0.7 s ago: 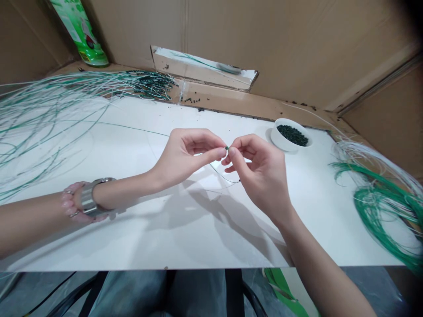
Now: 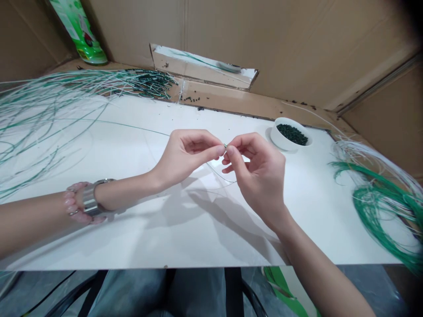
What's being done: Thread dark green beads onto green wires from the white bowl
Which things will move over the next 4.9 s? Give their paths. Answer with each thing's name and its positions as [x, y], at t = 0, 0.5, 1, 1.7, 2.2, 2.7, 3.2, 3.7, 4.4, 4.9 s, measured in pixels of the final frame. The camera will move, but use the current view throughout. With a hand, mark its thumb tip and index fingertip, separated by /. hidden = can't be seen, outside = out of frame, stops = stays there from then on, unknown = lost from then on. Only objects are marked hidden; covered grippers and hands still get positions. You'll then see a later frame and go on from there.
green and white wire pair with beads: [218, 174] [217, 177] [218, 177] [215, 177] [231, 165] [239, 161] [238, 156] [241, 157] [186, 128] [183, 126]
left hand: [228, 149]/[225, 154] [227, 149]/[223, 154] [227, 152]/[225, 155] [220, 155]/[217, 159] [272, 128]/[262, 134] [284, 119]/[277, 128] [244, 136]/[239, 136] [244, 136]/[241, 138] [243, 140]/[236, 150] [241, 148]/[234, 155]
right hand: [228, 150]/[230, 156] [236, 151]/[232, 159] [235, 151]/[228, 161] [226, 159]/[224, 161] [267, 129]/[266, 135] [288, 114]/[280, 126] [284, 117]/[277, 127] [282, 121]/[274, 130] [248, 151]/[245, 155] [247, 153]/[242, 157]

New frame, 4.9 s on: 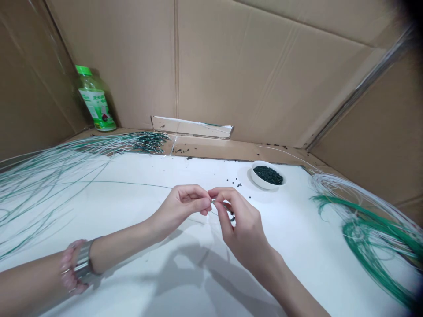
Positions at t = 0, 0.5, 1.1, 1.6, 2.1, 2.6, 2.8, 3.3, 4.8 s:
green and white wire pair with beads: [167, 188] [201, 200] hidden hidden hidden hidden hidden hidden hidden
dark green bead: [212, 202] [210, 175] hidden hidden hidden hidden hidden hidden hidden
left hand: [214, 201]/[211, 207] [211, 168]/[208, 180] unknown
right hand: [220, 204]/[216, 210] [224, 182]/[219, 185] unknown

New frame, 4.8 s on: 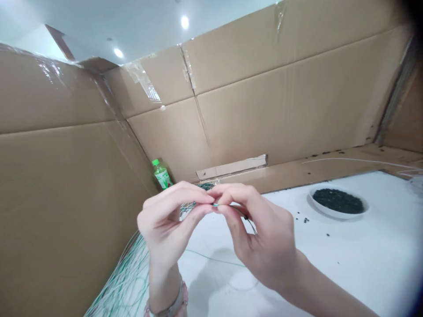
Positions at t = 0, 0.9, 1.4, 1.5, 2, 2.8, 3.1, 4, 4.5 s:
green and white wire pair with beads: [218, 261] [227, 279] [227, 276] [226, 274] [224, 270] [226, 272] [233, 273] [266, 281] [284, 282]
dark green bead: [215, 205] [233, 187] [228, 186] [228, 186] [227, 186] [227, 191] hidden hidden hidden
left hand: [211, 201]/[214, 203] [230, 189]/[232, 189] [228, 185]/[230, 188] [230, 188]/[232, 190] [226, 185]/[228, 187] [226, 190]/[230, 194] [230, 188]/[234, 193] [276, 200]/[275, 208] [298, 210]/[296, 214]
right hand: [225, 206]/[220, 211] [239, 185]/[237, 194] [237, 183]/[225, 175] [238, 182]/[226, 173] [243, 188]/[237, 190] [239, 192]/[231, 202] [236, 189]/[235, 194] [277, 207]/[274, 205] [313, 221]/[316, 223]

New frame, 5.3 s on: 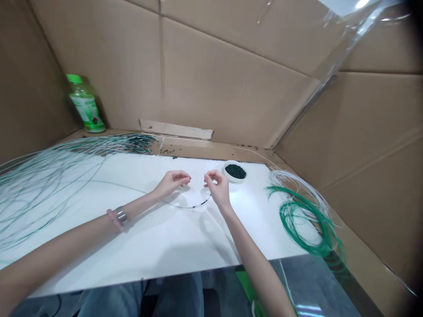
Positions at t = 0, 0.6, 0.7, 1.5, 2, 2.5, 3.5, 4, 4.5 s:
green and white wire pair with beads: [178, 206] [160, 224] stops
dark green bead: [190, 178] [171, 193] [172, 196] [173, 198] stops
left hand: [191, 179]/[190, 180] [173, 194]/[173, 194] [173, 195]/[174, 195] [174, 198]/[174, 200] [174, 199]/[175, 201] stops
right hand: [204, 176]/[204, 178] [177, 196]/[177, 198] [178, 198]/[177, 199] [177, 201]/[175, 203] stops

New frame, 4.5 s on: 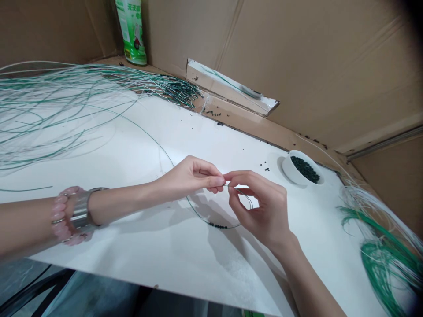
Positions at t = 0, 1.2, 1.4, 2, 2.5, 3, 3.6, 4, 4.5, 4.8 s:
green and white wire pair with beads: [197, 213] [189, 220] [187, 221] [186, 221] [185, 221] [181, 225] [187, 218] [200, 216] [208, 216] [211, 219]
left hand: [227, 182]/[225, 188] [226, 180]/[225, 183] [225, 181]/[223, 185] [224, 179]/[221, 182] [224, 180]/[222, 184] [220, 179]/[217, 185] [231, 173]/[224, 176] [252, 162]/[250, 157] [267, 164]/[265, 165] [252, 163]/[239, 164]
right hand: [235, 190]/[229, 193] [226, 182]/[227, 189] [224, 182]/[226, 188] [234, 184]/[228, 190] [234, 184]/[225, 189] [221, 183]/[218, 186] [234, 173]/[229, 177] [247, 164]/[241, 166] [255, 163]/[249, 163] [256, 168]/[249, 170]

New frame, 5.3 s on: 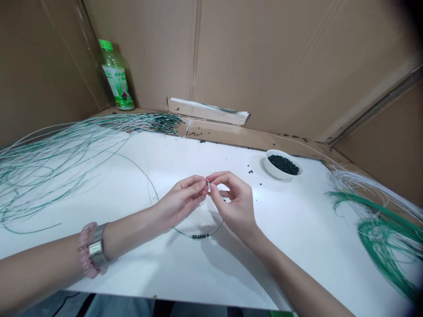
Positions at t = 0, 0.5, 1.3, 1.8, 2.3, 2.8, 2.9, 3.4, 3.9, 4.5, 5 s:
green and white wire pair with beads: [181, 232] [179, 232] [176, 225] [176, 229] [181, 235] [179, 235] [174, 231] [179, 230] [176, 233] stops
dark green bead: hidden hidden hidden hidden hidden hidden hidden [210, 169] [204, 180] stops
left hand: [208, 182]/[205, 186] [209, 184]/[206, 186] [194, 133]/[194, 135] unknown
right hand: [211, 188]/[210, 190] [211, 190]/[211, 191] [215, 183]/[213, 184] [208, 190]/[206, 190] [208, 192]/[201, 183] [209, 192]/[202, 188] [210, 189]/[205, 188] [219, 181]/[216, 182] [210, 188]/[209, 188] [209, 190]/[207, 192] [209, 190]/[208, 192]

